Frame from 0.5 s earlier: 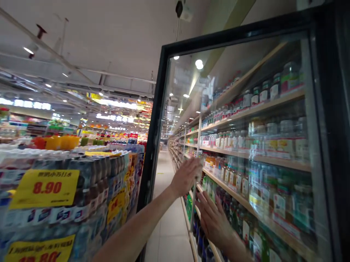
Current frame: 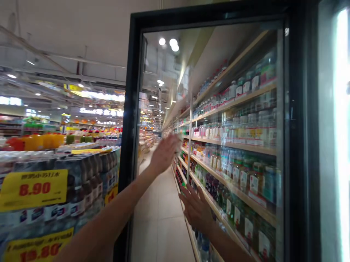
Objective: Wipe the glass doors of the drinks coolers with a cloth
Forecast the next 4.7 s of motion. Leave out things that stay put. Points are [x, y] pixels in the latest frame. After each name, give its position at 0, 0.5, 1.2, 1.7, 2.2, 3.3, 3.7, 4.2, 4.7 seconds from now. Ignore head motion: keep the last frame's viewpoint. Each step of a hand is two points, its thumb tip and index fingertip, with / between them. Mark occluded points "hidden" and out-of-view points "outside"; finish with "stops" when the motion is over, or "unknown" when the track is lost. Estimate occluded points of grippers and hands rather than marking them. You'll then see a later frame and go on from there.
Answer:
crumpled whitish cloth: [177, 143] [178, 164] [204, 155] [186, 174] [232, 157] [151, 139] [145, 148] [195, 144] [242, 163]
framed glass cooler door: [208, 182] [217, 195] [212, 186] [200, 185] [200, 187] [199, 198] [196, 203] [197, 196] [193, 179]
left hand: [175, 154]/[182, 144] [170, 186]/[166, 164] [153, 190]/[154, 171] [154, 192]/[155, 174] [154, 192]/[156, 174] [142, 161]/[137, 141] [136, 165]/[131, 145] [142, 176]/[141, 158] [148, 185]/[144, 166]
right hand: [186, 208]/[179, 197] [170, 183]/[170, 167] [200, 176]/[200, 161] [204, 188]/[197, 173] [225, 175]/[221, 160] [176, 149]/[164, 136] [171, 155]/[159, 144] [188, 170]/[180, 157] [225, 182]/[225, 167]

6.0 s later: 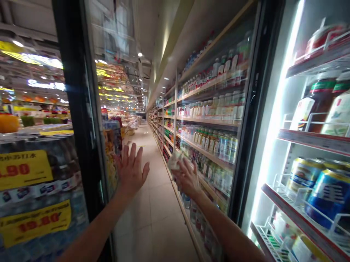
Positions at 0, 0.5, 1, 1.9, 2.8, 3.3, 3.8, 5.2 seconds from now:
crumpled whitish cloth: [177, 161] [162, 147] [164, 148] [153, 172] [145, 158] [135, 149] [172, 147] [179, 173]
framed glass cooler door: [172, 142] [187, 151] [186, 148] [187, 150] [174, 149] [183, 152] [181, 150] [182, 171]
left hand: [148, 163]/[143, 148] [153, 170]/[153, 154] [162, 156]/[161, 146] [145, 171]/[157, 163] [133, 174]/[143, 161] [128, 177]/[123, 156] [122, 176]/[123, 159] [118, 197]/[119, 176]
right hand: [182, 171]/[176, 163] [161, 169]/[154, 159] [172, 167]/[167, 162] [177, 166]/[172, 158] [172, 169]/[171, 159] [127, 165]/[125, 152] [175, 165]/[172, 156] [178, 188]/[173, 178]

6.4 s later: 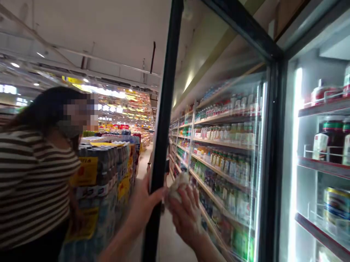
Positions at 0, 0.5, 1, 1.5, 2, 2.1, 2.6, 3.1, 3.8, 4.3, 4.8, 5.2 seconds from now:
crumpled whitish cloth: [178, 188] [283, 239] hidden hidden hidden hidden outside outside [278, 150] [307, 168] outside outside
framed glass cooler door: [213, 182] [330, 202] outside stops
left hand: [169, 186]/[161, 171] outside/[191, 231] unknown

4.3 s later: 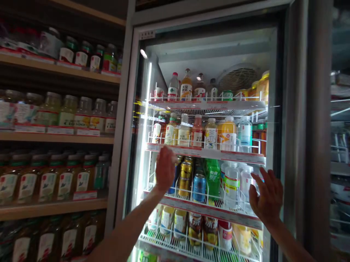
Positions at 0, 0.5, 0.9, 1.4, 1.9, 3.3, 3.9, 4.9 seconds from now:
crumpled whitish cloth: [170, 155] [191, 181] [213, 158] [210, 155] [235, 140] [263, 139] [198, 164] [165, 151]
left hand: [171, 164]/[170, 152] [183, 185]/[191, 176] [204, 164]/[213, 153] [209, 162]/[216, 148] [168, 158]/[161, 142] [146, 169]/[142, 153] [148, 174]/[143, 158] [134, 205]/[133, 189]
right hand: [251, 184]/[251, 174] [251, 184]/[252, 175] [252, 184]/[251, 174] [242, 178]/[242, 166] [232, 149]/[232, 137] [238, 147]/[246, 135] [203, 175]/[198, 162] [161, 168]/[157, 157]

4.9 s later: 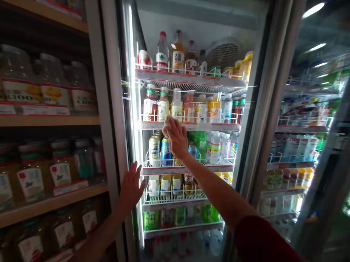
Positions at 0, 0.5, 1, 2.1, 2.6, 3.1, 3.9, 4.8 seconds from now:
crumpled whitish cloth: [170, 126] [189, 136] [209, 159] [201, 136] [154, 162] [144, 193] [195, 183] [227, 174]
left hand: [144, 178]/[141, 165] [149, 185]/[150, 172] [188, 178]/[193, 168] [169, 197]/[169, 182] [137, 209]/[143, 191] [130, 206]/[133, 189] [182, 194]/[188, 180] [207, 188]/[214, 176]
right hand: [168, 142]/[162, 133] [187, 155]/[182, 145] [214, 164]/[206, 159] [201, 156]/[196, 148] [164, 173]/[154, 167] [152, 190]/[140, 188] [202, 184]/[193, 181] [233, 177]/[224, 174]

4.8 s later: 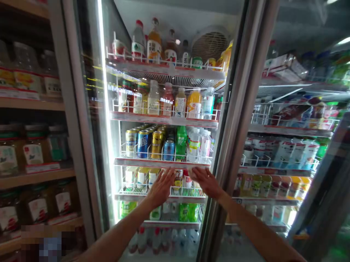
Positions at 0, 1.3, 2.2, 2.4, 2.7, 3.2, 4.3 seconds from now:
crumpled whitish cloth: [194, 173] [140, 115] [83, 132] [111, 128] [136, 126] [165, 121] [160, 108]
left hand: [168, 185]/[177, 173] [100, 165]/[105, 150] [80, 153]/[73, 139] [81, 154]/[78, 139] [107, 141]/[106, 128] [136, 130]/[131, 115] [163, 117]/[165, 105]
right hand: [200, 177]/[190, 172] [138, 136]/[132, 124] [98, 144]/[83, 136] [118, 143]/[106, 135] [144, 132]/[137, 123] [175, 127]/[171, 118] [195, 134]/[198, 122]

